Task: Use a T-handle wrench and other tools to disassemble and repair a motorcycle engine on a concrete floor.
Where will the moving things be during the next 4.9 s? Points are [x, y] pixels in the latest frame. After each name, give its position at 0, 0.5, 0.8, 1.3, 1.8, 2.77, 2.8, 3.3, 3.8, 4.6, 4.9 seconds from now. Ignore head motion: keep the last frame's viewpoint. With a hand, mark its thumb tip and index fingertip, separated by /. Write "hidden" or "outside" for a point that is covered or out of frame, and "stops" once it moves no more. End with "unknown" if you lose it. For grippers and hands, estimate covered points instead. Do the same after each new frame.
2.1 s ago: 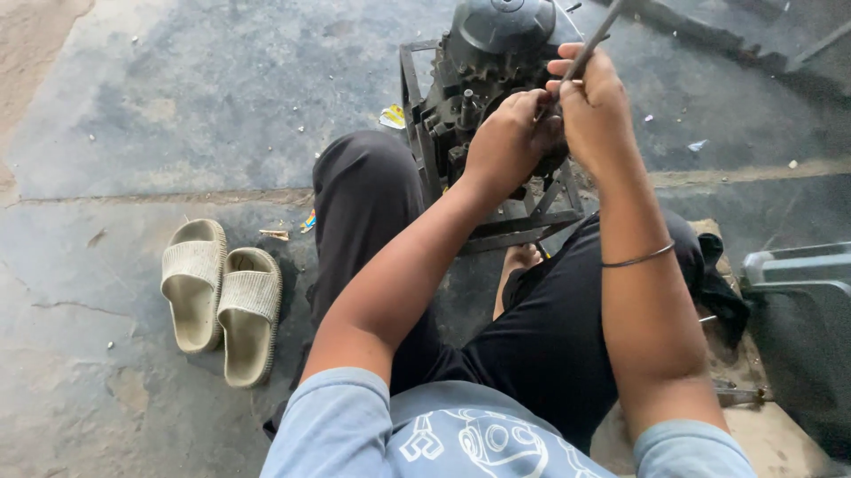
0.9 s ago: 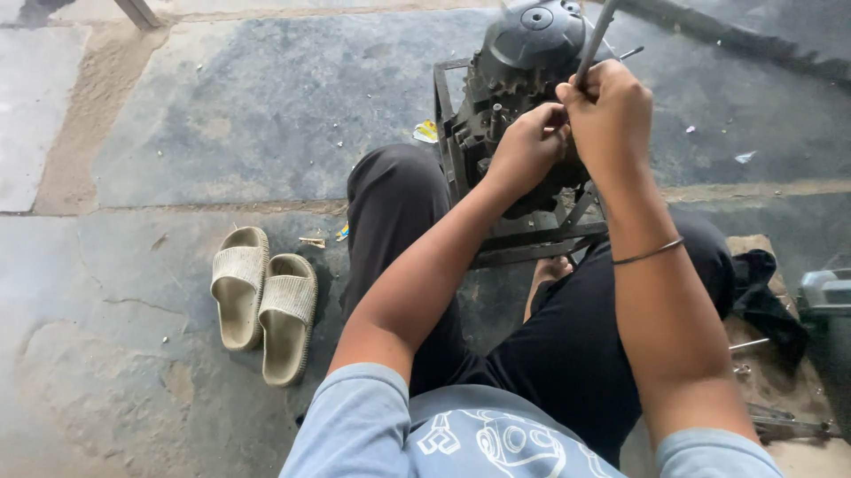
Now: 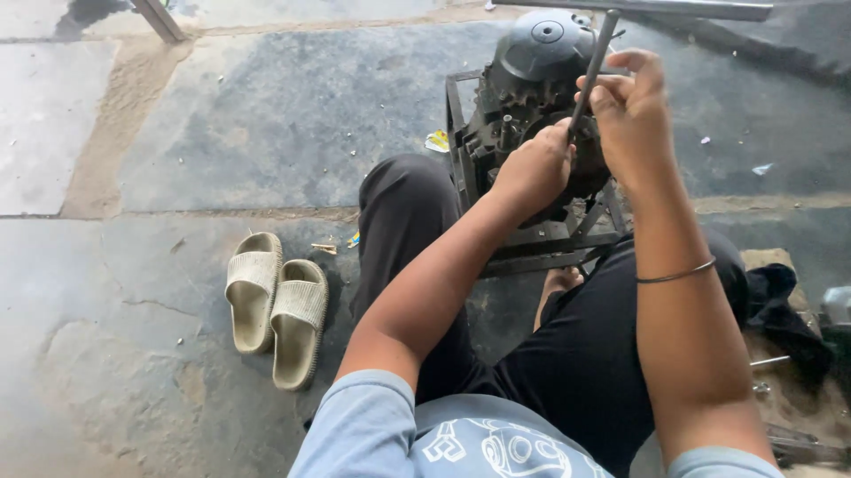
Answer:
metal T-handle wrench: [597, 56] [603, 71] [594, 67] [598, 81] [615, 89] [606, 73] [606, 72] [601, 85] [599, 77] [586, 82] [581, 74]
left hand: [570, 147]/[570, 124] [577, 156]/[575, 128] [577, 159]/[571, 129] [576, 151]/[569, 140] [579, 151]/[562, 143] [574, 150]/[569, 139] [574, 150]/[569, 138] [570, 150]/[565, 145] [576, 152]/[563, 141] [569, 160]/[565, 142] [568, 166]/[572, 150]
right hand: [599, 89]/[612, 64] [575, 99]/[606, 104] [585, 90]/[605, 74] [575, 85]/[597, 93] [568, 90]/[603, 106] [583, 99]/[584, 91] [583, 98]/[586, 91] [565, 81]/[596, 86] [599, 93]/[589, 78] [602, 97]/[617, 79] [588, 103]/[584, 81]

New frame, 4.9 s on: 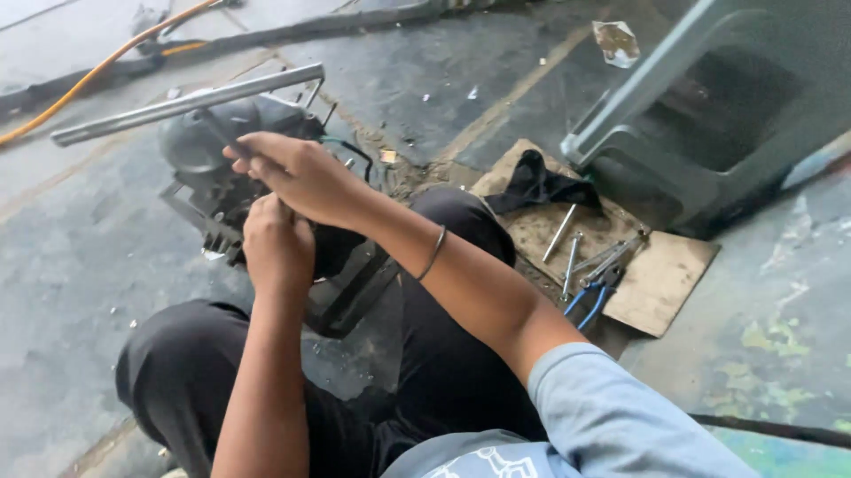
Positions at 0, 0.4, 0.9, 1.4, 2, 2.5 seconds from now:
right hand: [250, 161]/[231, 146] [241, 155]/[248, 140] [227, 170]/[208, 141] [244, 160]/[235, 138] [237, 172]/[214, 154] [240, 162]/[226, 144]

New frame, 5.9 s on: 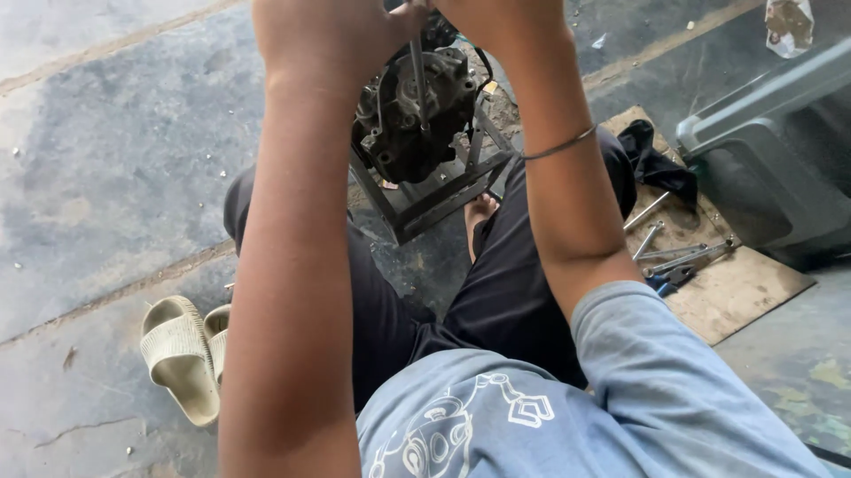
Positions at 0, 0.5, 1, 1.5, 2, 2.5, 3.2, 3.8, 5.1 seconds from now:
metal T-handle wrench: hidden hidden [419, 33] [462, 25] outside outside outside outside [393, 5]

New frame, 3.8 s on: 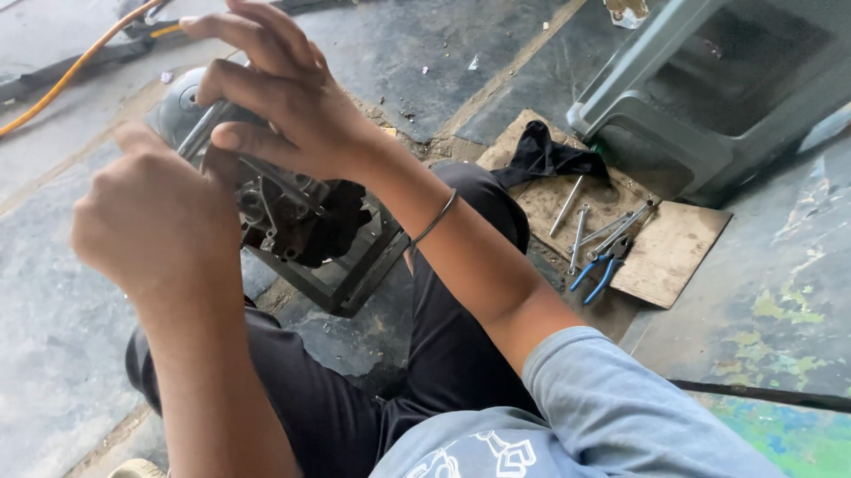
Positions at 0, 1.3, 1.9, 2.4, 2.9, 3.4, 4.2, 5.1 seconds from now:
metal T-handle wrench: [233, 126] [168, 182] [205, 220] [189, 187] [233, 165] [178, 150] [191, 170] [223, 148]
left hand: [220, 124]/[147, 180] [302, 175]/[182, 169] [20, 192]/[39, 187] [21, 220]/[105, 196] [154, 234]/[171, 194] [79, 243]/[54, 191] [145, 228]/[132, 179] [155, 239]/[121, 229]
right hand: [216, 143]/[223, 99] [157, 187]/[90, 126] [170, 243]/[262, 218] [161, 182]/[222, 151] [250, 101]/[266, 103] [161, 202]/[185, 118] [149, 140]/[168, 114] [196, 82]/[202, 133]

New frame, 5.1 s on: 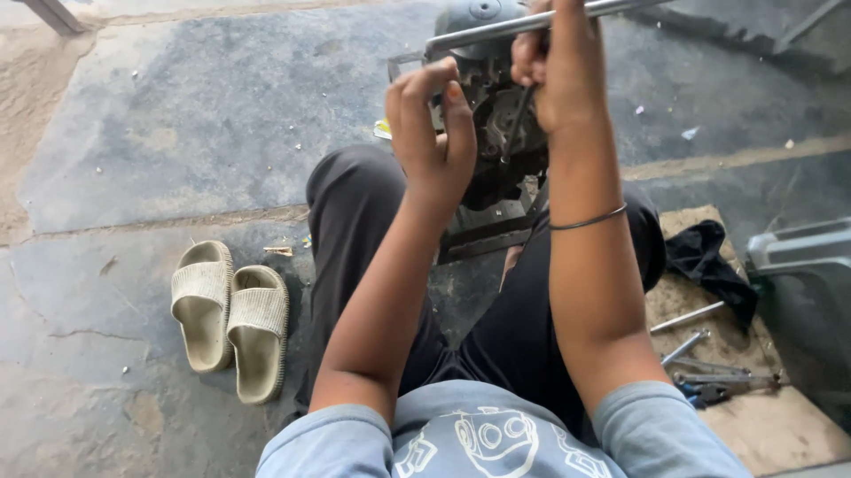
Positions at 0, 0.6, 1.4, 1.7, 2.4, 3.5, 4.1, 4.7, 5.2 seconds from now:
metal T-handle wrench: [539, 53] [533, 33] [542, 52] [590, 66] [542, 69] [547, 59] [603, 93] [612, 68] [567, 69]
left hand: [454, 89]/[447, 65] [517, 102]/[518, 73] [525, 118]/[525, 99] [527, 134]/[549, 101] [542, 110]/[522, 121] [530, 129]/[533, 119] [552, 134]/[554, 116] [555, 140]/[554, 120] [540, 126]/[529, 131]
right hand: outside/[530, 31] [561, 6]/[529, 21] [556, 52]/outside [630, 68]/[565, 64] [548, 60]/[546, 36] [582, 40]/[547, 36] [610, 66]/[646, 59] [643, 61]/[628, 40] [603, 51]/[555, 49]

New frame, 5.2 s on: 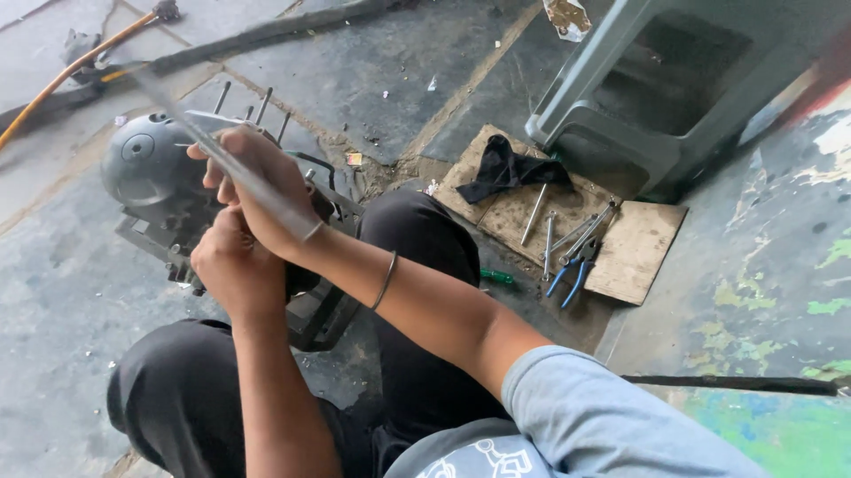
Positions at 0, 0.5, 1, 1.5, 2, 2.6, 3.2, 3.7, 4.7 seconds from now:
metal T-handle wrench: [229, 166] [187, 163] [178, 180] [179, 197] [229, 174] [237, 153] [219, 174] [216, 153] [205, 147]
left hand: [263, 213]/[258, 222] [262, 202]/[243, 182] [243, 203]/[243, 193] [255, 218]/[229, 193] [271, 234]/[261, 208] [239, 216]/[210, 191] [247, 213]/[226, 200] [235, 214]/[210, 196] [230, 206]/[213, 194]
right hand: [224, 147]/[194, 164] [194, 182]/[194, 155] [178, 198]/[173, 176] [174, 207]/[160, 177] [186, 174]/[188, 171] [197, 163]/[201, 163] [168, 183]/[184, 179] [182, 173]/[198, 174] [181, 164]/[200, 165]

